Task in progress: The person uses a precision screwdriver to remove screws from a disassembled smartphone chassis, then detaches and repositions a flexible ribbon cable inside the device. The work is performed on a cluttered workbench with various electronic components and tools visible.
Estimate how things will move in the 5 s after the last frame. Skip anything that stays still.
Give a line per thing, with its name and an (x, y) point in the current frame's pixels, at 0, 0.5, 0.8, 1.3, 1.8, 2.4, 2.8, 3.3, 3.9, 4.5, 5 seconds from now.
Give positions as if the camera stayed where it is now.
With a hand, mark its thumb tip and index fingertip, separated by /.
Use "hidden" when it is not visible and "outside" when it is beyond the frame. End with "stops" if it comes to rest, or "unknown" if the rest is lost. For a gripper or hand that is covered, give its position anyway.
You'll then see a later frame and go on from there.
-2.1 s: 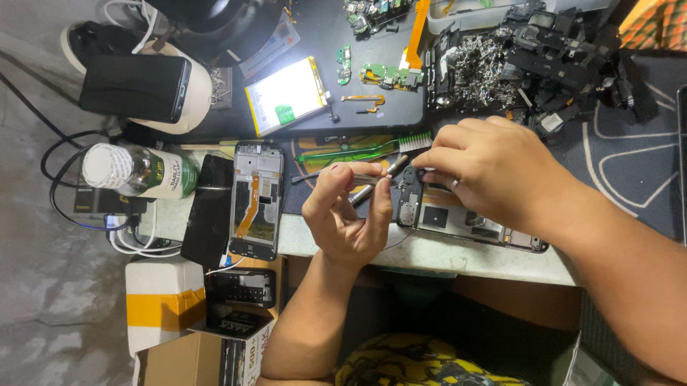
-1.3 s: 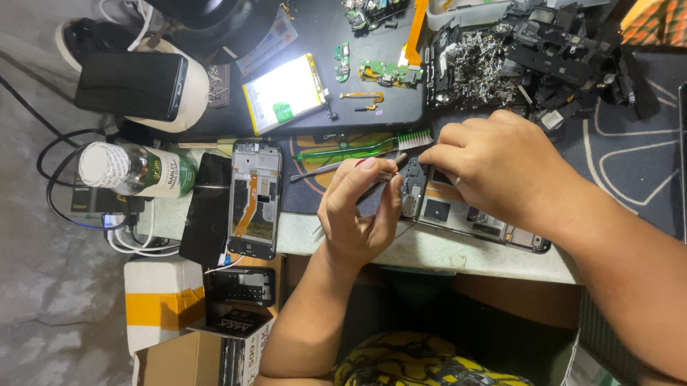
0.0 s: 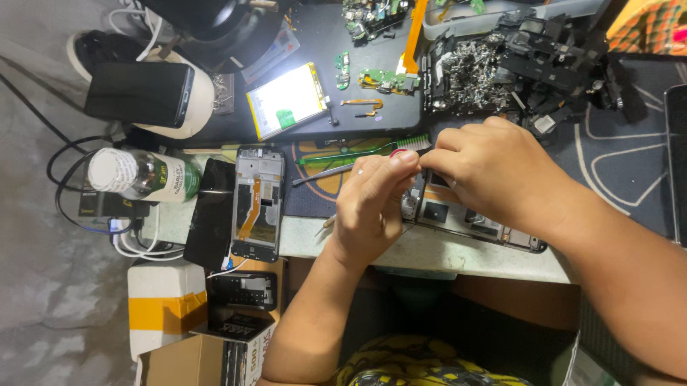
silver precision screwdriver with red cap: (401, 158) (403, 161) (394, 169) (392, 168) (402, 167) (398, 172) (401, 173) (401, 174) (381, 174) (386, 173) (387, 172)
left hand: (405, 172)/(409, 152) (412, 175)/(409, 161) (420, 171)/(390, 148) (403, 177)/(393, 162) (406, 186)/(407, 173) (411, 177)/(398, 166) (400, 180)/(397, 165) (405, 177)/(398, 162) (393, 174)/(357, 159) (399, 170)/(371, 155) (403, 172)/(376, 158)

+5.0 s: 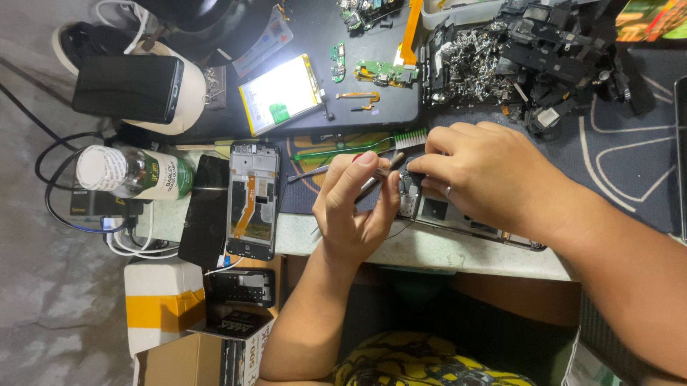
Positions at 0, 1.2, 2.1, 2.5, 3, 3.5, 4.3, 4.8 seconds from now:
silver precision screwdriver with red cap: (378, 170) (364, 166) (373, 172) (386, 173) (396, 175) (402, 159) (399, 172) (400, 171)
left hand: (395, 169)/(365, 156) (382, 170)/(324, 149) (387, 177)/(346, 161) (397, 176)/(366, 161) (401, 181)/(391, 168) (407, 174)/(402, 158) (405, 174)/(390, 164) (422, 181)/(401, 169)
right hand: (428, 191)/(418, 170) (422, 192)/(415, 172) (439, 170)/(423, 154) (432, 181)/(427, 161) (433, 184)/(429, 161) stops

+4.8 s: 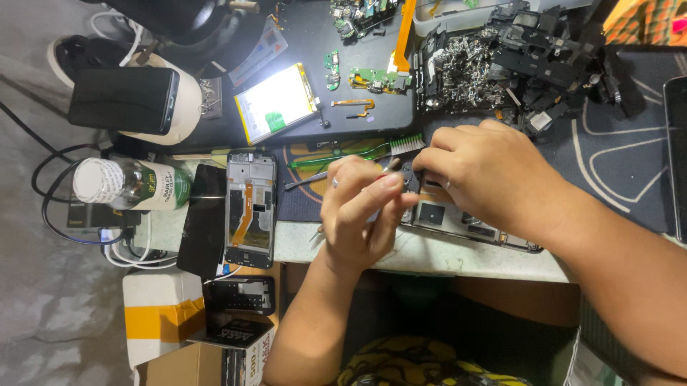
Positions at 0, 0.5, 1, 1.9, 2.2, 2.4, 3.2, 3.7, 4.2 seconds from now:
silver precision screwdriver with red cap: (391, 180) (389, 187) (391, 188) (387, 187) (373, 184) (368, 184) (363, 183) (368, 184) (374, 181)
left hand: (414, 189)/(391, 179) (408, 192)/(386, 179) (403, 191)/(382, 181) (399, 191)/(369, 175) (393, 184)/(351, 168) (391, 188)/(339, 175) (379, 189)/(331, 177) (382, 185)/(345, 175) (388, 181)/(359, 172)
right hand: (430, 193)/(425, 169) (438, 180)/(430, 168) (433, 184)/(426, 168) (421, 198)/(417, 181) (421, 198)/(418, 182) (416, 200)/(415, 184) (419, 190)/(409, 163) (430, 179)/(427, 161) (427, 181)/(428, 161)

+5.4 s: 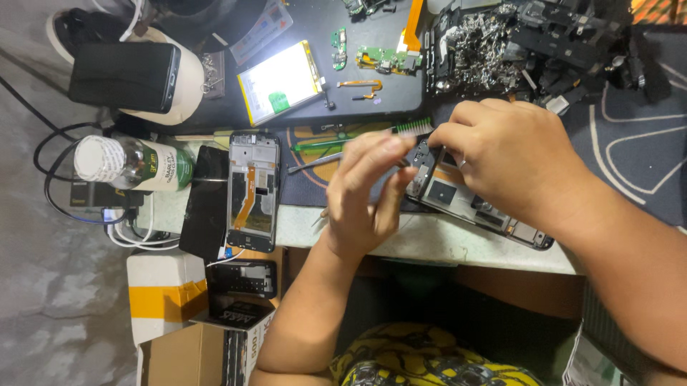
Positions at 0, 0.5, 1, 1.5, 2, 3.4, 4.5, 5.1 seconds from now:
silver precision screwdriver with red cap: (399, 160) (394, 161) (394, 163) (394, 161) (393, 160) (369, 161) (385, 165) (399, 170)
left hand: (409, 165)/(392, 148) (409, 162)/(382, 141) (404, 164)/(383, 147) (410, 163)/(381, 142) (410, 163)/(379, 139) (387, 168)/(334, 148) (401, 167)/(367, 152) (403, 171)/(386, 161)
right hand: (443, 164)/(441, 147) (440, 166)/(440, 147) (445, 163)/(439, 147) (440, 165)/(440, 147) (440, 168)/(441, 148) (422, 178)/(422, 163) (433, 170)/(429, 153) (433, 172)/(428, 155)

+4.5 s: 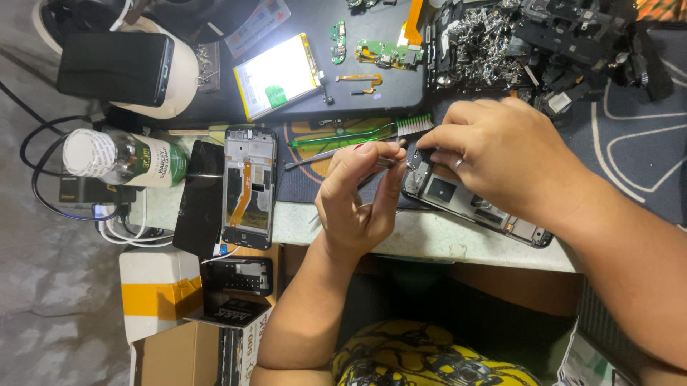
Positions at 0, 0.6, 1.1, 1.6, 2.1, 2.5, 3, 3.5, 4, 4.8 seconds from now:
silver precision screwdriver with red cap: (384, 161) (399, 166) (400, 148) (401, 160) (404, 158) (401, 161) (404, 162) (398, 160) (397, 159) (367, 161)
left hand: (401, 163)/(367, 148) (403, 167)/(386, 157) (405, 162)/(400, 144) (419, 160)/(393, 146) (402, 158)/(394, 143) (410, 160)/(394, 144) (415, 166)/(396, 148) (410, 166)/(387, 145) (404, 164)/(383, 145) (391, 163)/(335, 146)
right hand: (433, 167)/(429, 149) (433, 169)/(428, 151) (432, 168)/(431, 154) (433, 166)/(429, 150) (434, 169)/(431, 152) (435, 170)/(430, 152) (436, 171)/(429, 150) (436, 172)/(429, 150) (437, 172)/(430, 150) (424, 178)/(424, 164)

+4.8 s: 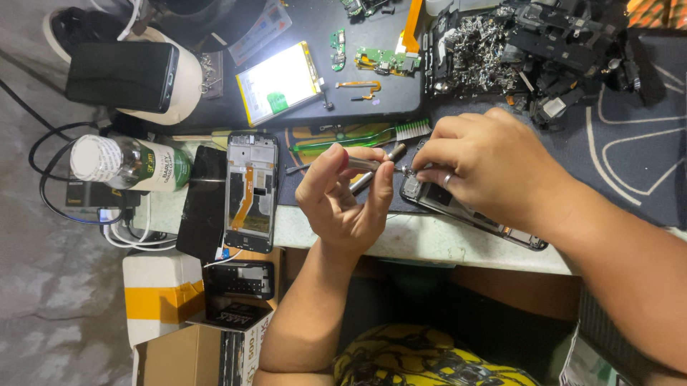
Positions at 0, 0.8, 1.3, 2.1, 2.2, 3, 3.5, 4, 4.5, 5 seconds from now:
silver precision screwdriver with red cap: (366, 165) (363, 165) (391, 166) (409, 158) (413, 155) (419, 154) (411, 159) (407, 170) (408, 167) (417, 168)
left hand: (389, 166)/(334, 151) (385, 166)/(332, 150) (409, 171)/(370, 151) (416, 171)/(415, 152) (420, 171)/(418, 155) (416, 174)/(428, 157) (421, 175)/(414, 166) (415, 181)/(410, 173) (414, 180)/(414, 171) (418, 176)/(406, 158)
right hand: (422, 182)/(422, 168) (409, 164)/(411, 155) (432, 169)/(428, 161) (435, 164)/(430, 160) (435, 163)/(430, 159) (439, 163)/(432, 159) (433, 164)/(433, 160) (433, 170)/(431, 163) (439, 171)/(418, 160) (442, 168)/(435, 162)

